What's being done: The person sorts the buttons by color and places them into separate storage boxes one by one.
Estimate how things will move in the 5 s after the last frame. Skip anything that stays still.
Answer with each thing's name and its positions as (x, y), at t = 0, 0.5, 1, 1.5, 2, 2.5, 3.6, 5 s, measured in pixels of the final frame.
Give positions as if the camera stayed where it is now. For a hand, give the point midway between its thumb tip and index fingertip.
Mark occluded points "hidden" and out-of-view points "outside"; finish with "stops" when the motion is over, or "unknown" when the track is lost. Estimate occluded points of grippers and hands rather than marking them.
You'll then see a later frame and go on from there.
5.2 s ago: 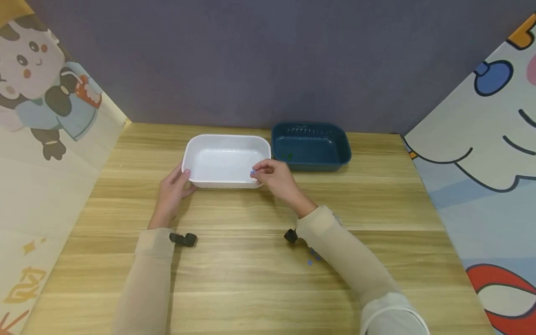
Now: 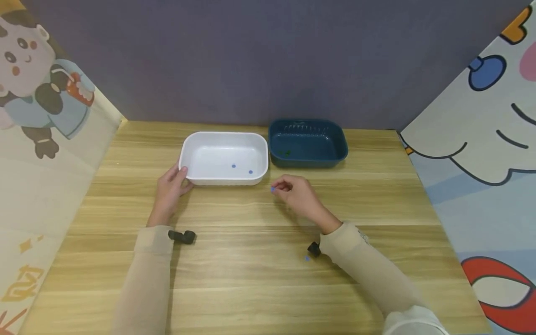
small blue button: (273, 190) (264, 184) (256, 177) (252, 175) stops
right hand: (274, 190) (264, 185) (257, 178) (256, 170) (262, 171) (275, 185) (316, 247) (308, 232)

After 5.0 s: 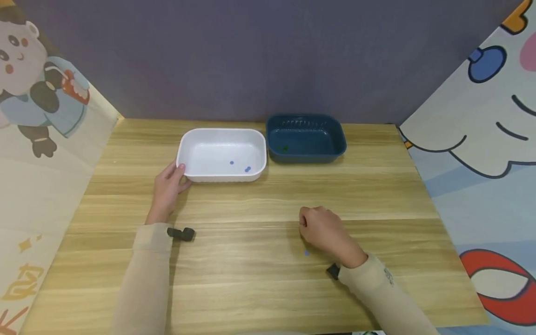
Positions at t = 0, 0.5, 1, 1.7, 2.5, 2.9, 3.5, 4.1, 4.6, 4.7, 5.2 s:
small blue button: hidden hidden hidden (290, 198) (284, 186) (283, 179) (271, 168) (256, 164) stops
right hand: (307, 229) (294, 212) (293, 205) (292, 199) (285, 186) (283, 179) (271, 168) (265, 161) (267, 163) (268, 163) (271, 169)

